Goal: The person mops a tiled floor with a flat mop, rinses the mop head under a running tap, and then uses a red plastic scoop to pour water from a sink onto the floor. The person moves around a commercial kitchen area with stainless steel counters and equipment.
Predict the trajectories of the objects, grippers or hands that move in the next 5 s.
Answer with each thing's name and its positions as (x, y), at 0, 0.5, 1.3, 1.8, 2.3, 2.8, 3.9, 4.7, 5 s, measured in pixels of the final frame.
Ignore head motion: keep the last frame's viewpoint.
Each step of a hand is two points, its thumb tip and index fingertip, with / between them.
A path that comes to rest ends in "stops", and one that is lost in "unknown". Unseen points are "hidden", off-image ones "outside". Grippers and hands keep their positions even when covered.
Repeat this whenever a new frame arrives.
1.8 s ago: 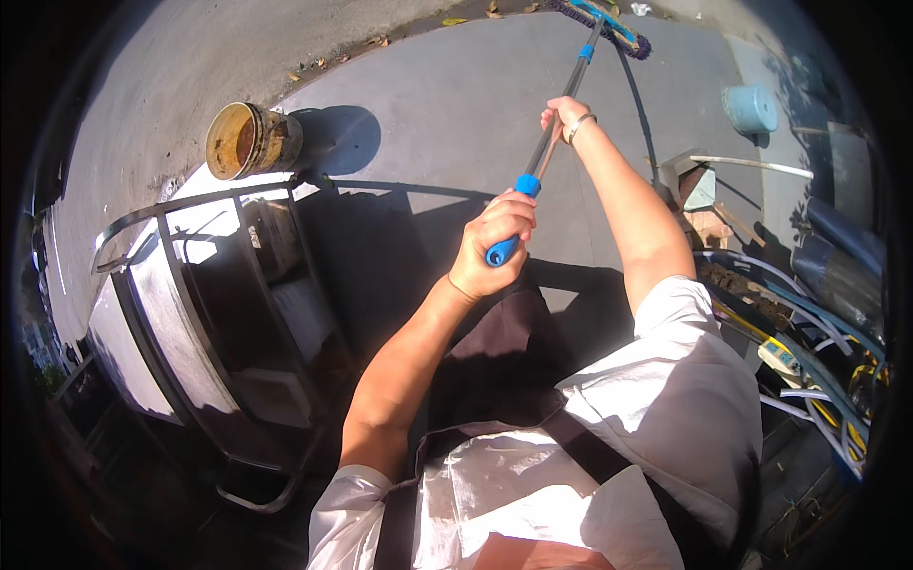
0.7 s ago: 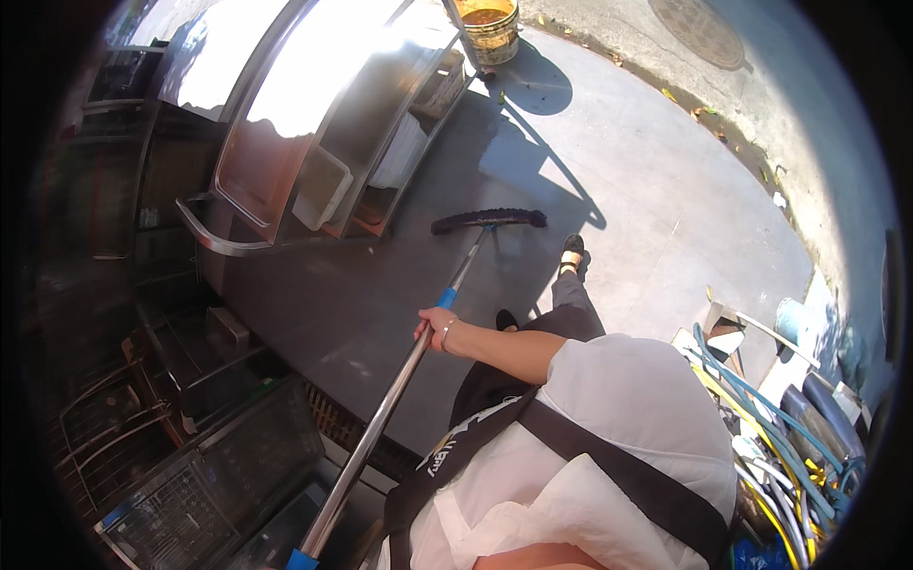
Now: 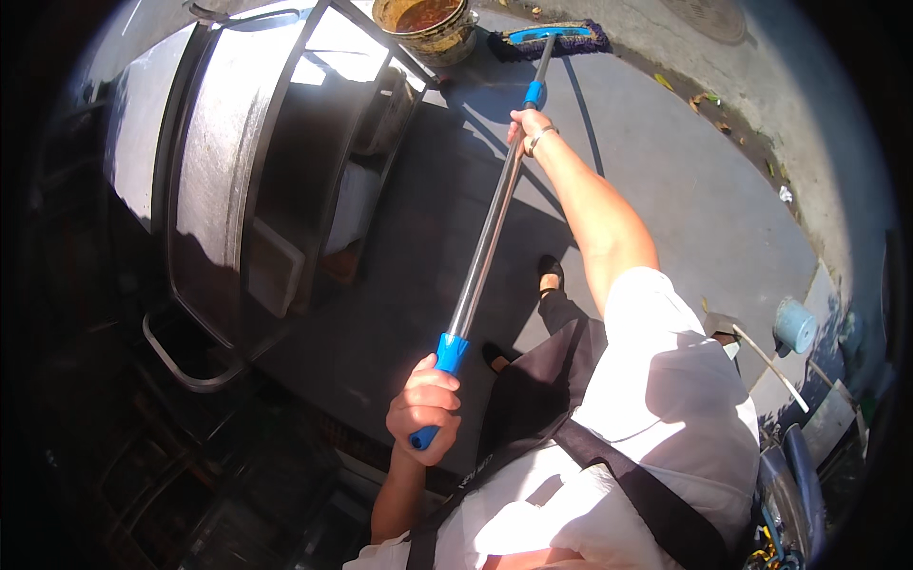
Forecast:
flat mop with steel pole and blue-purple head: (516, 154) (479, 306) (625, 168) (570, 224) (706, 238) (816, 243) (868, 252) (864, 287) (866, 318)
left hand: (456, 420)/(451, 422) outside (489, 359)/(474, 343) (147, 306)/(149, 286) (556, 343)/(523, 274) (815, 257)/(818, 233) unknown
right hand: (513, 109)/(516, 117) (415, 343)/(416, 348) (618, 142)/(622, 150) (502, 220)/(504, 225) (652, 233)/(660, 245) (799, 233)/(798, 233) (843, 245)/(843, 245) (839, 285)/(837, 287) (831, 324)/(831, 322)

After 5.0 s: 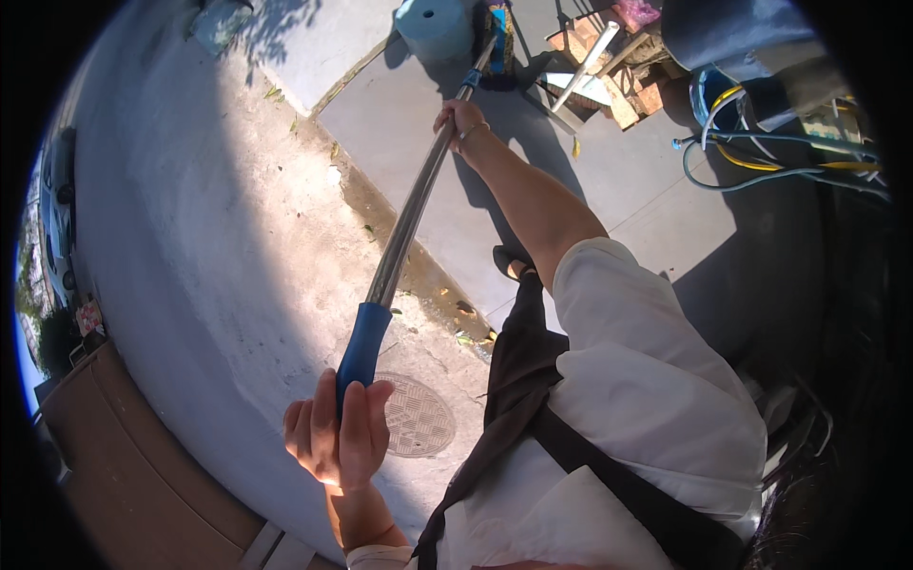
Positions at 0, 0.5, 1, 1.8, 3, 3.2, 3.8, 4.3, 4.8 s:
flat mop with steel pole and blue-purple head: (434, 164) (519, 340) (626, 349) (740, 253) (704, 415) (659, 433) (698, 398) (798, 338) (851, 242)
left hand: (389, 391)/(362, 387) outside outside (699, 415)/(681, 381) (629, 557)/(622, 538) outside (632, 556)/(629, 544) (780, 449)/(774, 432) (871, 332)/(862, 306)
right hand: (444, 103)/(447, 107) (459, 261)/(456, 258) (545, 327)/(533, 328) (698, 242)/(694, 239) (697, 364)/(697, 370) (639, 435)/(637, 433) (668, 399)/(666, 398) (768, 353)/(762, 352) (825, 242)/(822, 237)

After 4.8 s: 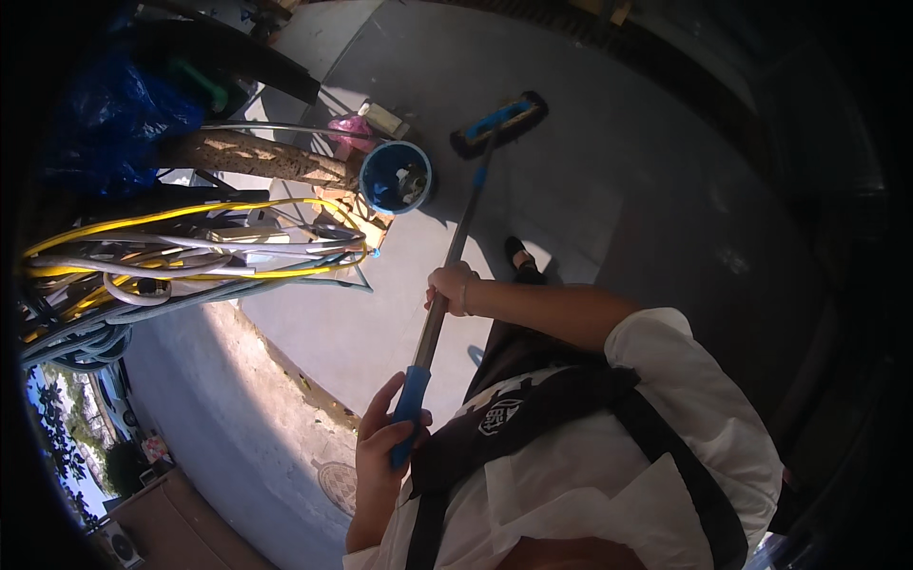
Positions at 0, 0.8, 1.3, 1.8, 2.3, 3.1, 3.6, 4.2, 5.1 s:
flat mop with steel pole and blue-purple head: (456, 248) outside outside outside outside outside outside outside outside
left hand: (404, 428)/(405, 377) outside unknown
right hand: (432, 282)/(430, 278) (386, 49)/(388, 47) outside outside (637, 56)/(643, 56) outside outside (592, 24)/(595, 19) outside

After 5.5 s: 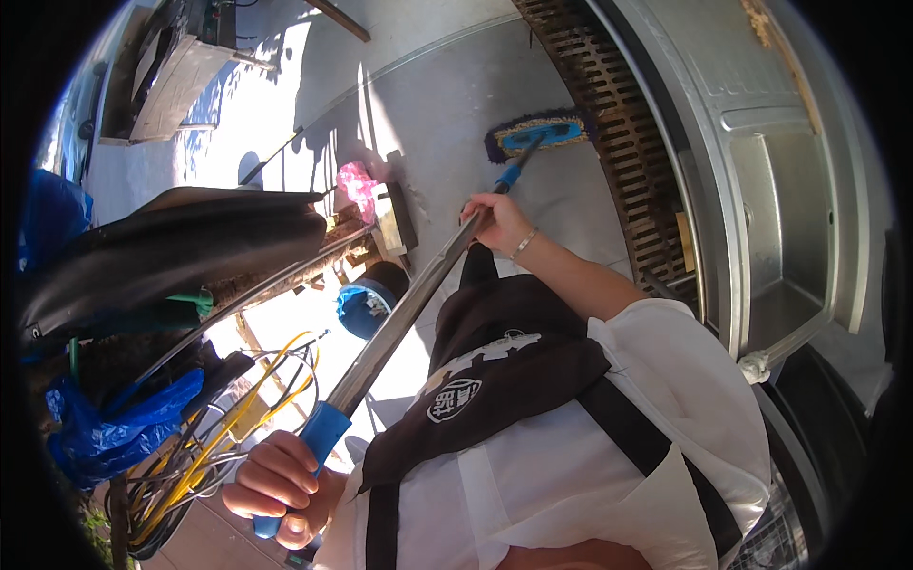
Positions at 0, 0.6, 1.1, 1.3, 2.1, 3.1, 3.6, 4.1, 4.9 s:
flat mop with steel pole and blue-purple head: (454, 252) (429, 379) (402, 357) (381, 293) (471, 60) (397, 97) outside (416, 60) (381, 62)
left hand: (288, 521)/(279, 507) outside outside (345, 567)/(351, 561) (358, 182)/(357, 186) (287, 329)/(285, 329) (311, 50)/(304, 51) (192, 208)/(200, 205) (156, 204)/(152, 203)
right hand: (473, 195)/(477, 202) (457, 309)/(457, 310) (430, 365)/(432, 362) (415, 309)/(418, 306) (507, 56)/(516, 53) (388, 127)/(387, 127) outside (388, 69)/(395, 73) (402, 68)/(404, 68)

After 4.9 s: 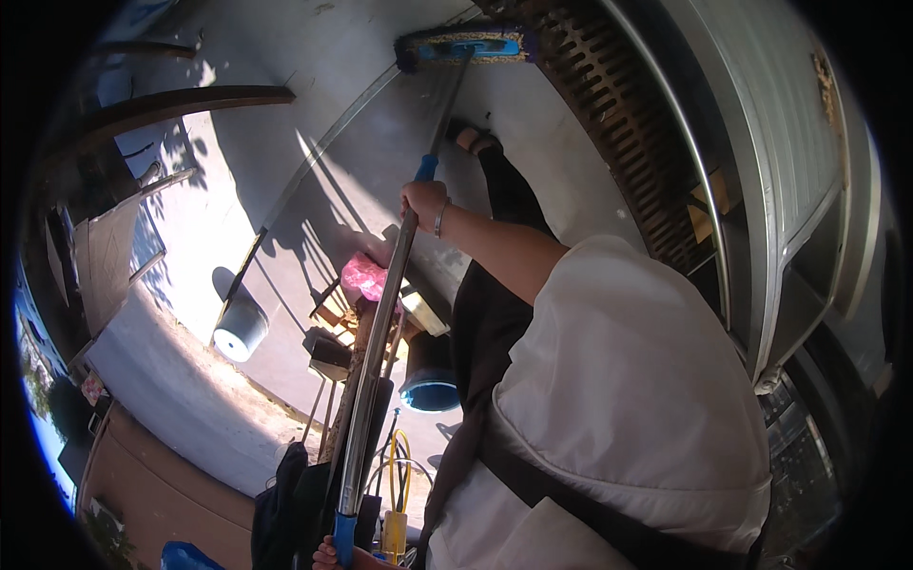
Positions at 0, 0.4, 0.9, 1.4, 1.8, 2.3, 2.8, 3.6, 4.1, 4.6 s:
flat mop with steel pole and blue-purple head: (404, 245) (489, 383) (530, 241) (543, 249) (567, 181) (543, 108) (573, 101) (523, 162) (467, 230) (299, 202)
left hand: outside outside (411, 567)/outside (145, 557)/(153, 565) (75, 150)/(51, 166) unknown
right hand: (402, 191)/(406, 193) (487, 328)/(491, 333) (507, 175)/(514, 181) (518, 216)/(520, 216) (564, 183)/(570, 189) (519, 133)/(522, 133) (529, 109)/(530, 113) (551, 245)/(540, 247) (569, 219)/(561, 226) outside

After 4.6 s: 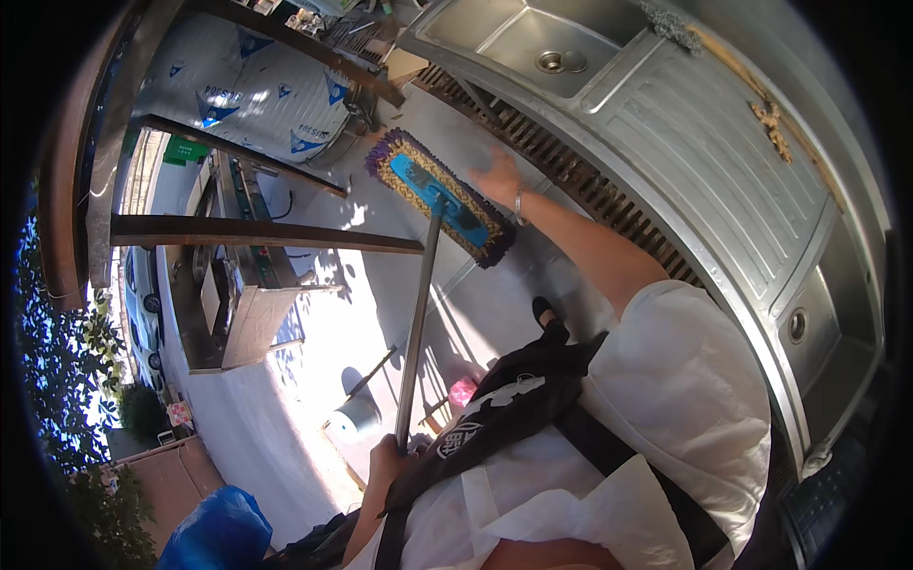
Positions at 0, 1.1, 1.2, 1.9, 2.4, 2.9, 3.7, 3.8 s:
flat mop with steel pole and blue-purple head: (419, 313) (367, 116) (387, 86) (477, 80) (483, 80) (483, 85) (481, 76) (481, 75)
left hand: (415, 452)/(397, 449) (359, 343)/(343, 339) (372, 282)/(357, 277) (466, 142)/(462, 146) (463, 139)/(462, 139) (463, 139)/(461, 139) (452, 127)/(451, 125) (450, 125)/(449, 123)
right hand: (468, 173)/(494, 145) outside outside outside outside outside (519, 9)/(520, 14) (516, 6)/(518, 11)

